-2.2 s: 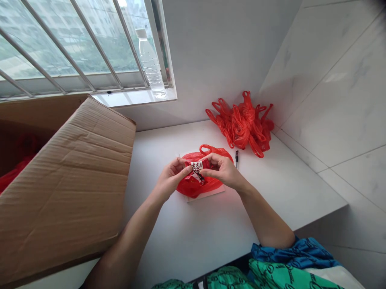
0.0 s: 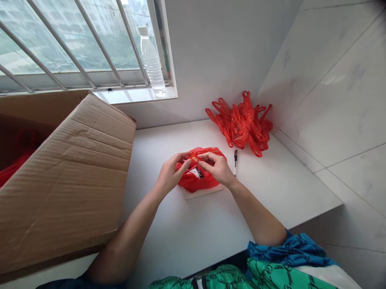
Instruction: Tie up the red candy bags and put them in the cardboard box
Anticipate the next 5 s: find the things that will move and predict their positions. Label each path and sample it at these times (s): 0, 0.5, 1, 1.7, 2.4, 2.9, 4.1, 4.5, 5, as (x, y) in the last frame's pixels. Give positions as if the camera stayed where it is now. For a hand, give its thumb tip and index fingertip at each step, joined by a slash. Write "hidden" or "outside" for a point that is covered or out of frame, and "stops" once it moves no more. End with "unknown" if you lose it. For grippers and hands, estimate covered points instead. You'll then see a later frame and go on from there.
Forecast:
left hand: (191, 161)/(191, 157) (190, 160)/(189, 163) (188, 158)/(187, 166) (183, 171)/(184, 167) (184, 163)/(187, 161) (185, 160)/(184, 153) (194, 180)/(196, 183) (193, 179)/(194, 181) (193, 179)/(194, 179)
right hand: (199, 162)/(196, 159) (197, 162)/(195, 163) (201, 159)/(199, 164) (203, 162)/(201, 164) (194, 166)/(196, 154) (195, 167)/(194, 171) (207, 163)/(200, 162) (200, 164)/(197, 159) (202, 161)/(200, 164)

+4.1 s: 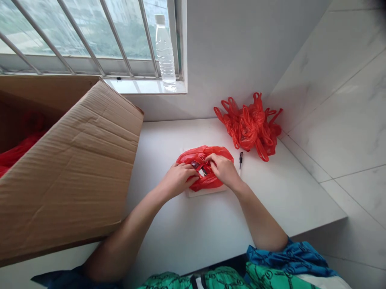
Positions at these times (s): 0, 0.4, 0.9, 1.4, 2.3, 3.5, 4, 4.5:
red and white candy packet: hidden hidden hidden (203, 163) (202, 165) (206, 173) hidden hidden
left hand: (199, 178)/(199, 181) (197, 176)/(198, 178) (197, 176)/(198, 176) (199, 161)/(199, 155) (199, 163)/(201, 158) (190, 158)/(192, 155) (194, 194)/(194, 185) (188, 175)/(187, 177)
right hand: (212, 162)/(205, 160) (205, 162)/(201, 156) (208, 159)/(205, 161) (212, 160)/(212, 163) (202, 163)/(205, 167) (213, 155)/(214, 164) (209, 155)/(210, 146) (213, 148)/(208, 149)

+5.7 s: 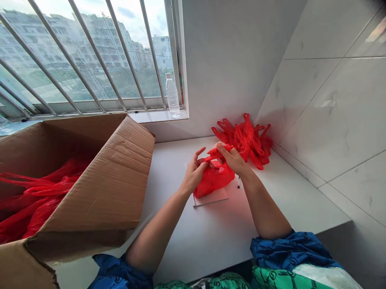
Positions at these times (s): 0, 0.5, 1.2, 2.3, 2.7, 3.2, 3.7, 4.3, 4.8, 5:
red plastic candy bag: (213, 176) (207, 179) (209, 178) (203, 177) (201, 179) stops
left hand: (208, 162)/(206, 148) (200, 156)/(210, 159) (186, 156)/(184, 154) (199, 169)/(198, 159) (201, 177)/(201, 165) stops
right hand: (218, 144)/(210, 155) (207, 163)/(211, 162) (235, 178)/(242, 189) (201, 174)/(202, 157) unknown

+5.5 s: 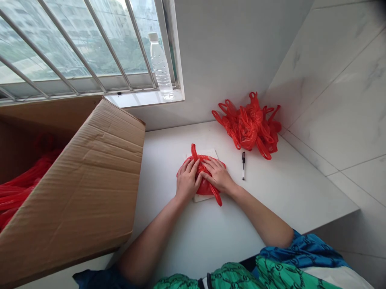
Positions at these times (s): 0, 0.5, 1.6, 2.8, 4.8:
red plastic candy bag: (201, 176) (206, 176) (203, 182) (209, 194) hidden
left hand: (201, 172)/(200, 160) (196, 167)/(201, 162) (194, 160)/(195, 155) (205, 188)/(206, 179) unknown
right hand: (201, 173)/(201, 162) (210, 188)/(205, 163) (219, 184)/(223, 189) (210, 190)/(206, 176) unknown

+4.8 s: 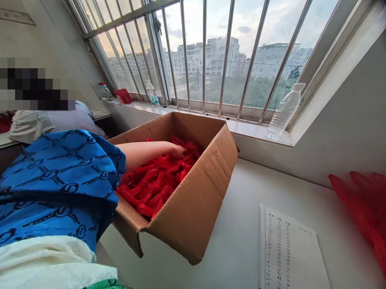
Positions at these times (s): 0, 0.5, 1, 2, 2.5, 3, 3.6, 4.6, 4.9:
red plastic candy bag: hidden hidden outside (303, 243) (305, 243) (311, 252) (307, 237) (311, 250) outside

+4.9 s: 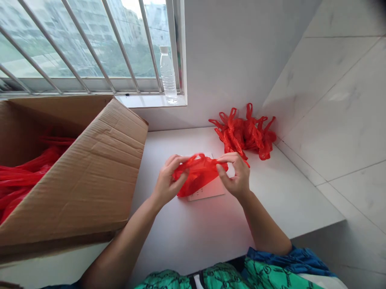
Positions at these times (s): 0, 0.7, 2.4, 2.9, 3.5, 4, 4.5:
yellow and white snack packet: hidden hidden (186, 174) (191, 174) (194, 169) (195, 173) (196, 178)
left hand: (187, 171)/(192, 163) (186, 180)/(178, 190) (187, 178)/(189, 170) (192, 174)/(193, 172) (190, 174)/(189, 177) (185, 173)/(185, 181) (187, 177)/(185, 185)
right hand: (218, 164)/(217, 161) (212, 183)/(209, 162) (206, 170)/(203, 164) (199, 171)/(195, 172) (194, 177)/(195, 178) (199, 173)/(198, 174) (197, 172)/(200, 176)

